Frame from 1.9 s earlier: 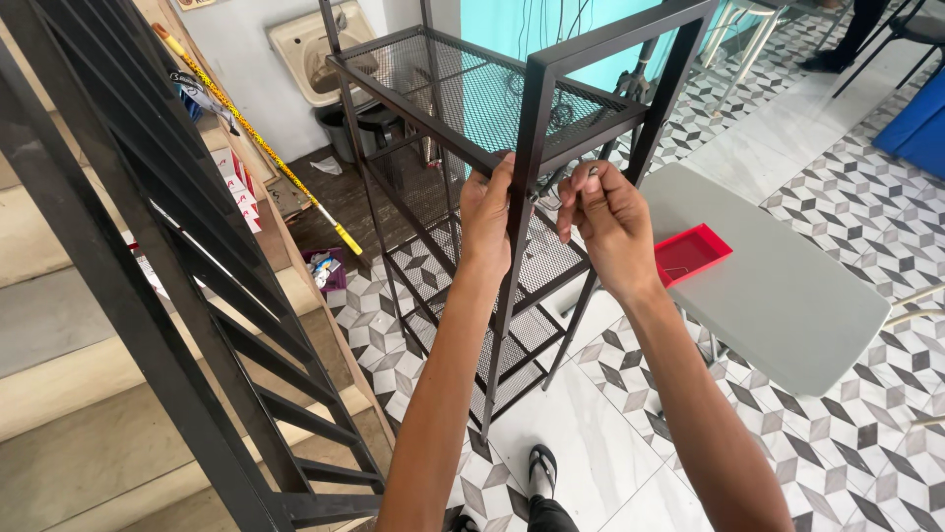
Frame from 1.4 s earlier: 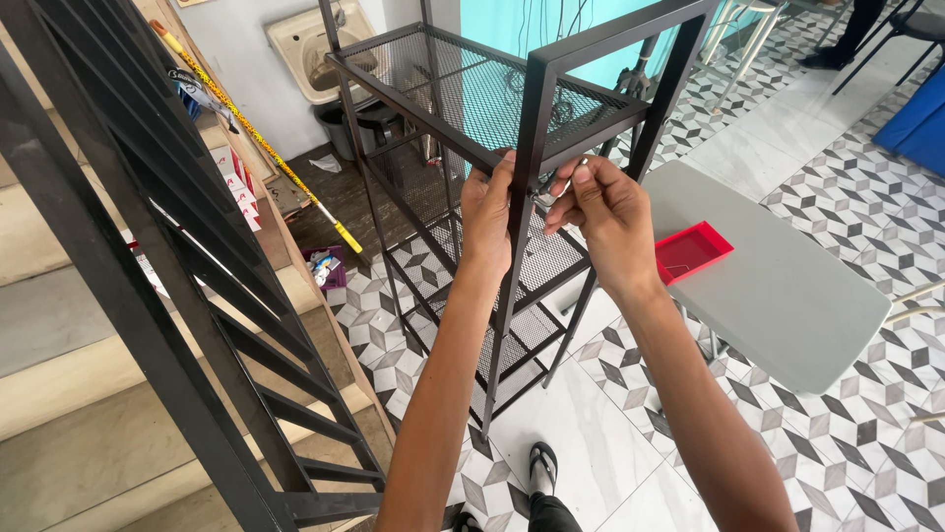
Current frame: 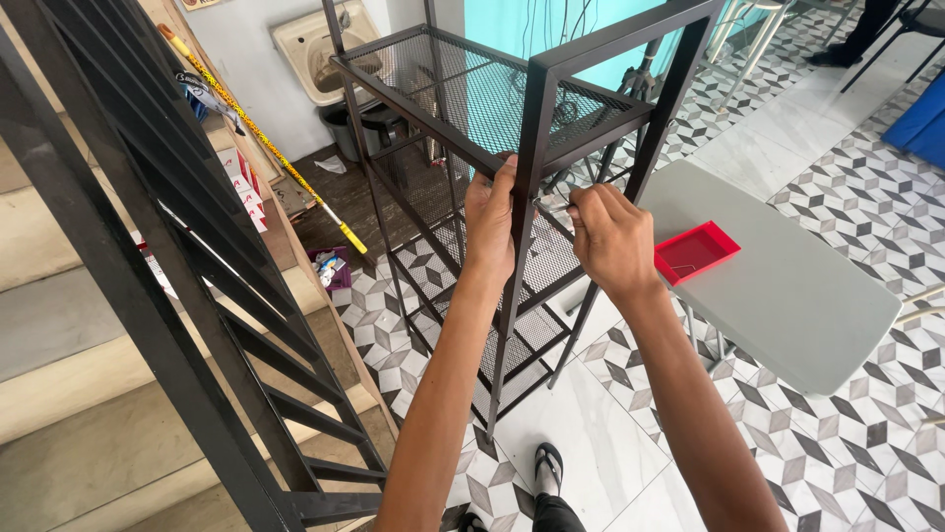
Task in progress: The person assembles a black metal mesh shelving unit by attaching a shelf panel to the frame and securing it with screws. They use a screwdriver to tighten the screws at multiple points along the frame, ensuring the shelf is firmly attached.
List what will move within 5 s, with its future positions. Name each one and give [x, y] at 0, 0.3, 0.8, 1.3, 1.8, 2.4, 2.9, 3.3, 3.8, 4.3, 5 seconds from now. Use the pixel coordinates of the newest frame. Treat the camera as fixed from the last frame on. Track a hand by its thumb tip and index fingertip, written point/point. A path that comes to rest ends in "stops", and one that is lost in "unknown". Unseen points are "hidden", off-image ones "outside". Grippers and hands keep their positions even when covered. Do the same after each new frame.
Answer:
small silver hex key: [565, 207] [560, 210] [544, 228] [560, 213] [554, 211] [546, 202] [545, 227] [544, 202] [543, 203] [536, 210] [553, 203]
left hand: [513, 159]/[520, 167] [513, 157]/[515, 159] [523, 161]/[531, 170] [515, 162]/[520, 173] [520, 164]/[525, 169] [519, 162]/[521, 170] [520, 159]/[528, 162] [518, 201]/[512, 181] [533, 206]/[538, 198] [500, 201]/[503, 191] [530, 197]/[537, 196]
right hand: [572, 202]/[576, 203] [559, 206]/[576, 218] [541, 238]/[529, 251] [559, 218]/[563, 224] [555, 209]/[577, 219] [550, 207]/[535, 238] [558, 194]/[532, 240] [575, 180]/[533, 199] [549, 195]/[566, 200] [563, 202]/[556, 193] [561, 218]/[555, 220]

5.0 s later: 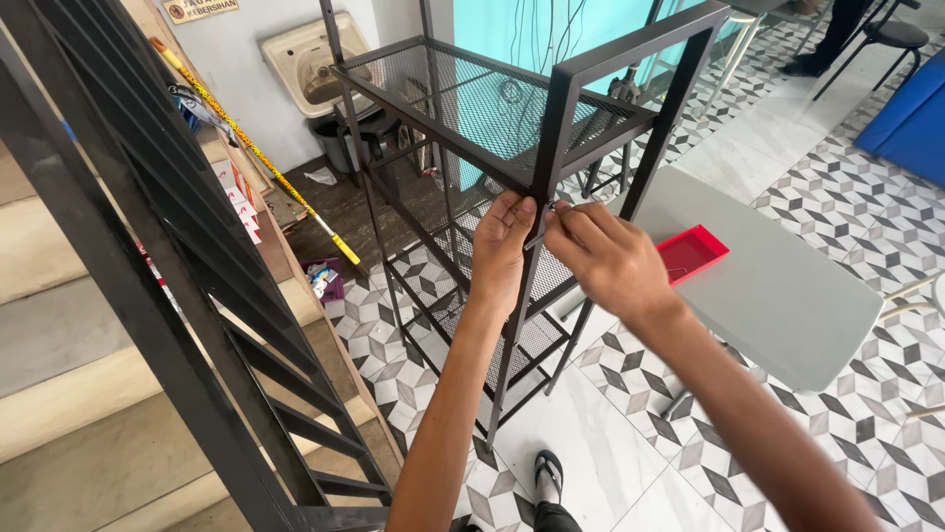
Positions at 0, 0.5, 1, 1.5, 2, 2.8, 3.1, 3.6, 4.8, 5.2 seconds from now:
small silver hex key: [555, 208] [549, 209] [585, 161] [585, 141] [584, 124] [557, 219] [554, 216] [550, 218] [538, 238] [549, 220]
right hand: [563, 223]/[558, 225] [551, 200]/[570, 212] [607, 168]/[597, 153] [687, 210]/[694, 203] [597, 118]/[592, 114] [562, 227]/[564, 221] [567, 222]/[563, 217] [551, 224]/[541, 244] [558, 216]/[529, 246] [551, 220]/[565, 222]

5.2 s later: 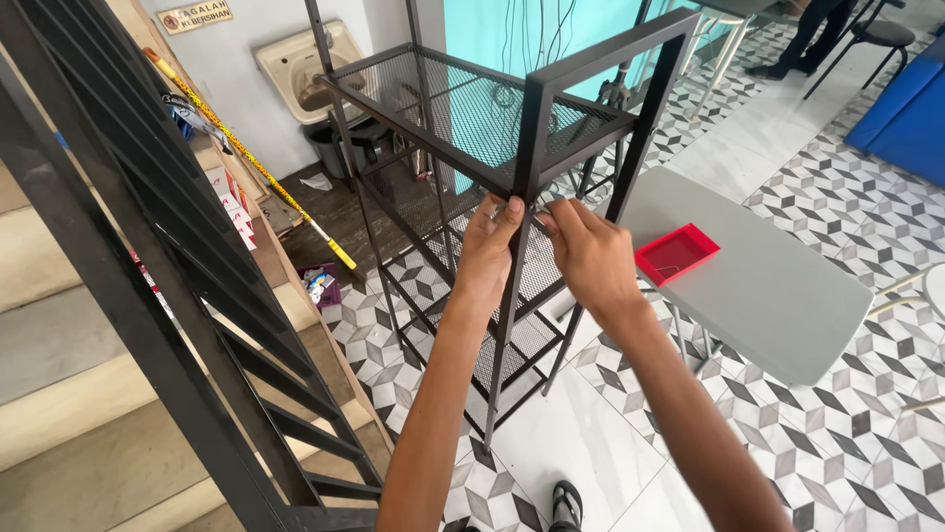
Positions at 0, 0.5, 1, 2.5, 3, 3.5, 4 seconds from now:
small silver hex key: [539, 217] [540, 219] [537, 211] [549, 240] [550, 218] [552, 217] [557, 224]
left hand: [516, 206]/[520, 199] [518, 210]/[524, 203] [522, 204]/[527, 204] [524, 202]/[534, 210] [523, 202]/[533, 206] [526, 207]/[535, 207] [528, 211]/[536, 213]
right hand: [541, 217]/[555, 219] [537, 225]/[551, 225] [536, 215]/[541, 239] [563, 212]/[541, 244] [550, 222]/[557, 222] [553, 221]/[567, 227] [560, 224]/[577, 228]

